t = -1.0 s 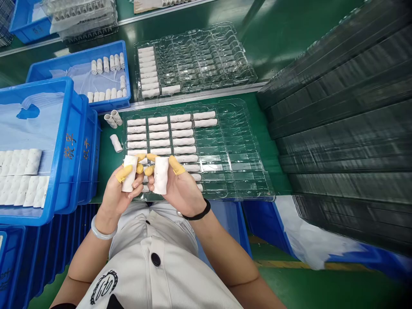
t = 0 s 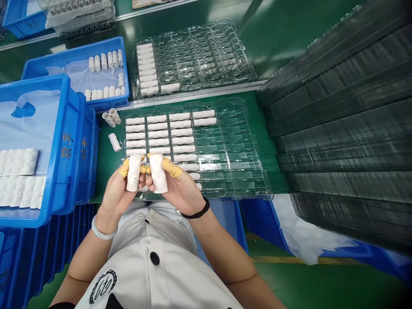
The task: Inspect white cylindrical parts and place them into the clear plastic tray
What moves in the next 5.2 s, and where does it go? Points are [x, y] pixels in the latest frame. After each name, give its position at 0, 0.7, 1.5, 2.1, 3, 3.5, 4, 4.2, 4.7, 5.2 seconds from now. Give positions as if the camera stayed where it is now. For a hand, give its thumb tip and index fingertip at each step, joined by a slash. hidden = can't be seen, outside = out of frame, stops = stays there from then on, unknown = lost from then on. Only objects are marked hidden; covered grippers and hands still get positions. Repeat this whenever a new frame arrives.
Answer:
white cylindrical part: [133, 173] [135, 172] [174, 144] [205, 127] stops
white cylindrical part: [158, 174] [162, 174] [208, 151] [207, 138] stops
white cylindrical part: hidden hidden hidden hidden [31, 158] [39, 151] [94, 178] [129, 173] [135, 164] [134, 167]
white cylindrical part: hidden hidden hidden hidden [38, 159] [46, 151] [105, 178] [137, 174] [152, 160] [150, 168]
left hand: [129, 156]/[142, 168] [130, 155]/[148, 161] [178, 145]/[178, 146] [195, 131]/[204, 124] [35, 161]/[29, 161] [45, 158]/[41, 154] [109, 188]/[108, 171] [141, 174]/[135, 168] [138, 169]/[139, 159] [136, 171]/[138, 158]
right hand: [159, 158]/[148, 158] [159, 166]/[154, 155] [201, 156]/[199, 142] [213, 143]/[204, 132] unknown

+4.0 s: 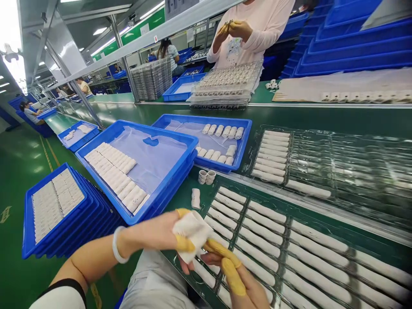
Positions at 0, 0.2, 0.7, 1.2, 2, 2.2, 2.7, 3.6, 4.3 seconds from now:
white cylindrical part: [187, 228] [208, 248] [226, 249] [227, 253] [227, 254] [221, 257] [215, 252] [223, 254] [221, 254]
white cylindrical part: [197, 239] [218, 259] [252, 265] [255, 278] [252, 275] [259, 290] [252, 279] [263, 288] [274, 301]
left hand: [203, 256]/[199, 232] [228, 267]/[215, 247] [231, 261]/[233, 248] [227, 259]/[238, 248] [233, 268]/[233, 252] [225, 243]/[228, 248] [205, 237]/[224, 243] [218, 237]/[237, 246] [219, 234]/[237, 250]
right hand: [215, 255]/[202, 249] [219, 253]/[207, 252] [236, 266]/[239, 257] [242, 272]/[246, 250] [243, 277]/[251, 259] [267, 278]/[249, 260] [252, 267]/[250, 266] [270, 277]/[255, 255] [275, 277]/[258, 264]

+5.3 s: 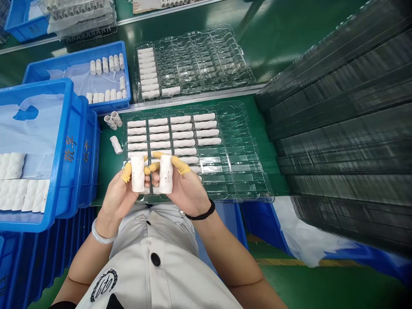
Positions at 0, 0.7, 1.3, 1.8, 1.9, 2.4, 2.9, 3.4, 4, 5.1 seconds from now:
white cylindrical part: [138, 173] [136, 173] [139, 172] [138, 171] [139, 171] [143, 169] [154, 167] [191, 151] [206, 152] [213, 149]
white cylindrical part: [166, 174] [162, 174] [165, 172] [163, 170] [165, 171] [170, 168] [188, 167] [215, 165] [211, 160] [215, 158]
left hand: [132, 160]/[146, 165] [137, 161]/[148, 165] [139, 161]/[148, 165] [136, 158]/[149, 162] [135, 159]/[150, 161] [141, 159]/[156, 161] [157, 158]/[172, 160] [199, 155]/[203, 147] [191, 166]/[205, 156] [32, 168]/[24, 169]
right hand: [166, 153]/[154, 156] [166, 159]/[158, 158] [167, 160]/[160, 163] [167, 158]/[158, 152] [167, 162]/[160, 151] [174, 164]/[169, 155] [189, 165]/[187, 156] [218, 171]/[213, 160] [214, 168]/[204, 154] [184, 162]/[177, 156]

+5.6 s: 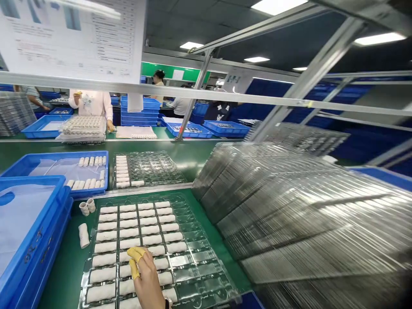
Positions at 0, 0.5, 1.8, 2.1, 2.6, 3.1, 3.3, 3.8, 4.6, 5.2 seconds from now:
white cylindrical part: [2, 273] [85, 284] [100, 253] [99, 257] [98, 259] [95, 262] [97, 261] [97, 263] [92, 267] [92, 265]
white cylindrical part: [13, 277] [95, 292] [119, 248] [115, 255] [114, 257] [120, 258] [121, 256] [120, 259] [120, 265] [120, 264]
right hand: [136, 260]/[125, 251] [96, 284]/[80, 286] [116, 254]/[114, 240] [113, 257]/[108, 241] [111, 260]/[106, 245] [119, 242]/[111, 249] [121, 249]/[110, 250] [119, 244]/[108, 250] [120, 246]/[114, 257] [121, 240]/[112, 246]

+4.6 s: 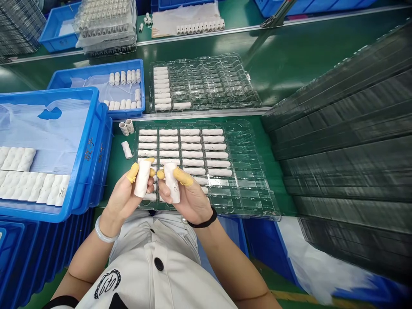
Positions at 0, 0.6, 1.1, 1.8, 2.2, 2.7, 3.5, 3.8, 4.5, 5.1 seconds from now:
white cylindrical part: [142, 179] [143, 177] [144, 177] [144, 176] [144, 178] [144, 178] [144, 177] [145, 176] [145, 177] [152, 175]
white cylindrical part: [172, 183] [172, 181] [174, 183] [174, 184] [180, 182] [177, 179] [176, 179] [175, 179] [175, 179] [186, 179]
left hand: [139, 161]/[152, 163] [141, 161]/[155, 167] [141, 162]/[151, 165] [137, 160]/[154, 167] [139, 161]/[151, 167] [138, 161]/[155, 164] [139, 159]/[154, 165] [139, 159]/[156, 167] [141, 159]/[154, 166] [151, 159]/[163, 170]
right hand: [172, 167]/[164, 175] [170, 162]/[161, 166] [172, 165]/[167, 173] [176, 159]/[160, 162] [180, 167]/[168, 168] [175, 171]/[169, 171] [173, 171]/[169, 170] [177, 166]/[167, 166] [173, 169]/[167, 162] [183, 167]/[176, 161]

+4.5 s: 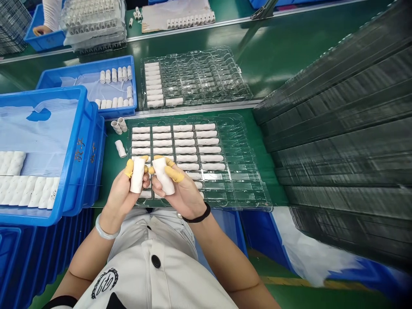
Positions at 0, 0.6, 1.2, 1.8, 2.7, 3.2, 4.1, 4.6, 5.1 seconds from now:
white cylindrical part: [137, 175] [145, 173] [221, 174] [219, 175] stops
white cylindrical part: [164, 176] [174, 175] [224, 191] [225, 189] [216, 186] [217, 185] [221, 184] stops
left hand: [133, 157]/[146, 164] [143, 157]/[155, 167] [218, 179]/[224, 174] [214, 190]/[220, 174] unknown
right hand: [163, 166]/[158, 159] [173, 163]/[167, 157] [217, 195]/[213, 189] [221, 186]/[221, 172] [215, 187]/[216, 171] [219, 189]/[211, 183] [155, 181]/[153, 169] [156, 179]/[153, 166] [155, 182]/[156, 166]

